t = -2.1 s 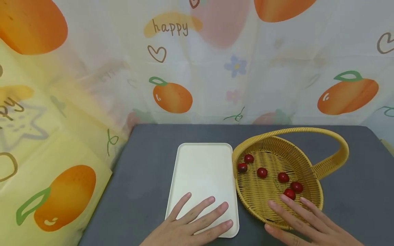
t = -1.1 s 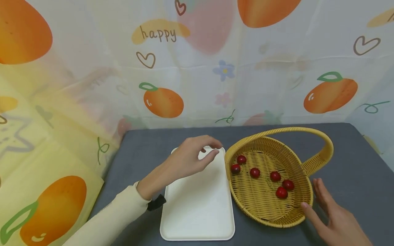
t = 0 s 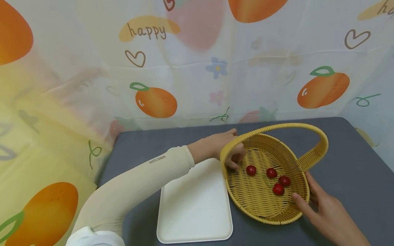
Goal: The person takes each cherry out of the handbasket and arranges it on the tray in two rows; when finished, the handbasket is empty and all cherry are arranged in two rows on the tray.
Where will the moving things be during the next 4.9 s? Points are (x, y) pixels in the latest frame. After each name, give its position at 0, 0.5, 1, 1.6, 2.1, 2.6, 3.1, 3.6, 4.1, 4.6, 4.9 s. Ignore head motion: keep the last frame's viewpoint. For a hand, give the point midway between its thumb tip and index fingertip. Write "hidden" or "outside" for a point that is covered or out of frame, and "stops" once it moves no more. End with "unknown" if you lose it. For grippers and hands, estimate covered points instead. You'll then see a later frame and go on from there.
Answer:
dark red cherry: (231, 166) (236, 161) (240, 156) (208, 139) (180, 153) (176, 159) (178, 161) stops
left hand: (232, 166) (230, 170) (237, 159) (208, 144) (182, 158) (178, 163) (180, 167) (183, 161) (203, 196) (268, 189) (264, 177)

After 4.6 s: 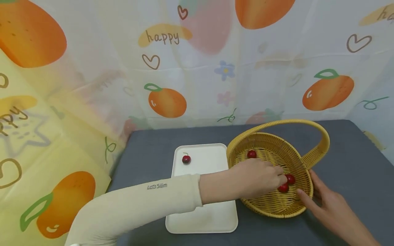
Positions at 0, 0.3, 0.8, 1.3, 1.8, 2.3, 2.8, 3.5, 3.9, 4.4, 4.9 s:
red cherry: hidden hidden hidden hidden hidden (263, 178) (217, 193) (196, 162) (199, 159) stops
left hand: (272, 183) (269, 173) (260, 171) (256, 171) (268, 169) (257, 181) (216, 193) (195, 165) (197, 161) stops

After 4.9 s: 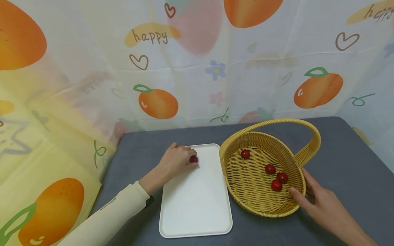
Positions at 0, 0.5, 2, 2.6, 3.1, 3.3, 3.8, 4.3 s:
left hand: (192, 162) (191, 162) (215, 185) (262, 186) (273, 182) (275, 182) (277, 185) (272, 182)

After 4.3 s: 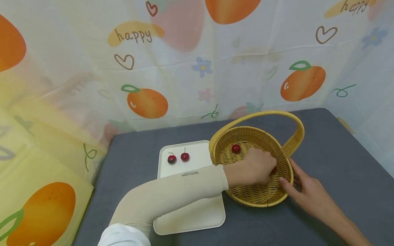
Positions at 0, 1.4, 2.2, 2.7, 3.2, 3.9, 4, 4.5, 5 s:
red cherry: hidden (240, 220) (196, 166) (198, 153) stops
left hand: (262, 174) (235, 222) (193, 170) (196, 155) (196, 156) (195, 158) (195, 158) (196, 154) (192, 141)

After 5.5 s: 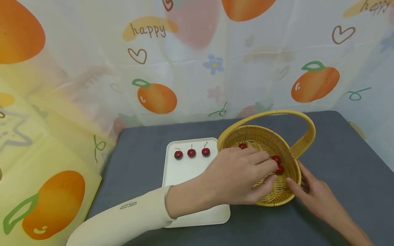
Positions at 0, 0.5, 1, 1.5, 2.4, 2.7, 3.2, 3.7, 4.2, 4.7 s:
red cherry: (276, 160) hidden hidden hidden hidden (263, 163) (196, 170) (176, 170) stops
left hand: (264, 170) (274, 162) (275, 159) (269, 160) (266, 163) (258, 167) (197, 173) (177, 172) stops

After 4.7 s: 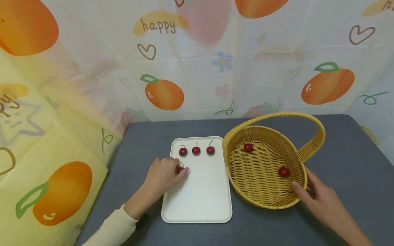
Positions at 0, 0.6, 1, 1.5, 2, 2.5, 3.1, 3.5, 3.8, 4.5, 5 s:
left hand: (179, 171) (179, 172) (180, 173) (180, 173) (180, 173) (206, 176) (280, 170) (287, 160) (285, 163) (284, 171) (282, 172)

